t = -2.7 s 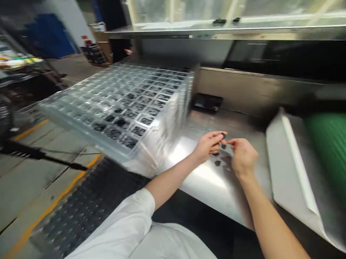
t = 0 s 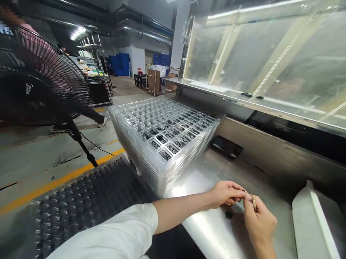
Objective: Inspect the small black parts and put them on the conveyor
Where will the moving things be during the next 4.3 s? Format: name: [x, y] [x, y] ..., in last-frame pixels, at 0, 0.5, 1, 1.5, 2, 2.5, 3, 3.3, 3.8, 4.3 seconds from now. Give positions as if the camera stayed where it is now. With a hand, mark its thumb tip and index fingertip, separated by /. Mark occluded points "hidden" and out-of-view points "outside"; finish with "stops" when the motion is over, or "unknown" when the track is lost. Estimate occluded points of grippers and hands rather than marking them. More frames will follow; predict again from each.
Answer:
slim trimming knife: [254, 202] [256, 202] [252, 200] [249, 201] [249, 201] [258, 201] [262, 203] [251, 197] [241, 198] [248, 199]
small black plastic part: hidden [231, 188] [231, 188] [231, 188] [231, 188] [231, 188] [231, 188] [228, 183] [219, 176] [223, 184]
left hand: [250, 195]/[246, 195] [253, 251]/[234, 235] [205, 113]/[205, 115] [204, 108]/[207, 111] [203, 111]/[207, 110] [221, 134]/[222, 135] [226, 191]/[226, 190] [234, 188]/[227, 183] [225, 179]/[223, 178] [228, 179]/[226, 179]
right hand: [246, 195]/[244, 201] [250, 196]/[247, 198] [247, 197]/[243, 197] [245, 198]/[240, 198] [244, 197]/[240, 198] [254, 197]/[248, 199] [260, 196]/[253, 199] [251, 195]/[246, 194] [236, 195]/[238, 195] [242, 196]/[244, 198]

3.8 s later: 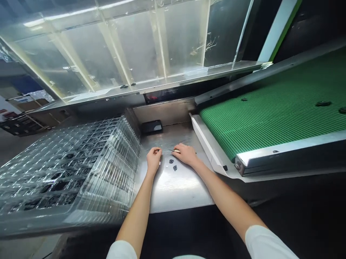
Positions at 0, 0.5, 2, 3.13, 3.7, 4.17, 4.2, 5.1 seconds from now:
small black plastic part: [157, 151] [161, 154] [169, 151] [164, 148] [164, 148] [164, 147] [164, 147] [167, 149]
left hand: [161, 150]/[160, 150] [161, 148]/[161, 149] [169, 151]/[172, 150] [164, 147]/[166, 145] [164, 147]/[167, 145] [164, 147]/[167, 145] [164, 147]/[167, 145] [168, 149]/[169, 149]

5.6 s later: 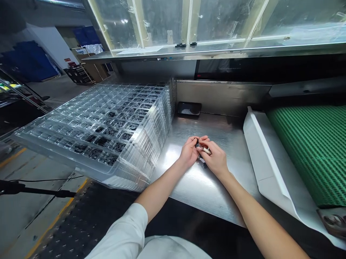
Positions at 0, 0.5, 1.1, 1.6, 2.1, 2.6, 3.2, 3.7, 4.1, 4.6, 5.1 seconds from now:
slim trimming knife: [205, 150] [207, 149] [214, 144] [215, 145] [213, 147] [216, 146] [217, 146] [211, 145] [204, 145] stops
small black plastic part: hidden [199, 149] [205, 143] [205, 143] [205, 144] [208, 142] [207, 142] [203, 141] stops
left hand: [197, 140]/[197, 139] [196, 138]/[196, 138] [206, 140]/[205, 142] [205, 141]/[204, 143] [206, 142]/[204, 143] [209, 142]/[209, 141] [208, 142]/[209, 141] [204, 138]/[204, 140] stops
right hand: [200, 147]/[199, 144] [200, 147]/[201, 148] [206, 143]/[208, 144] [208, 143]/[207, 147] [205, 145]/[204, 146] [210, 142]/[210, 151] [210, 142]/[209, 148] [206, 144]/[204, 145] [206, 144]/[207, 152] stops

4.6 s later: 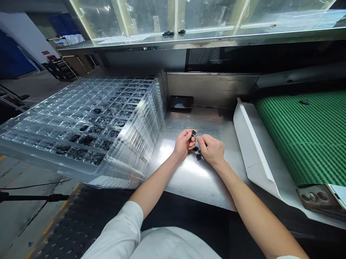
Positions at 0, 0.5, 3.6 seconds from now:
slim trimming knife: [197, 137] [197, 136] [207, 137]
left hand: [194, 131]/[195, 131] [194, 132]/[196, 132] [133, 73]/[135, 72]

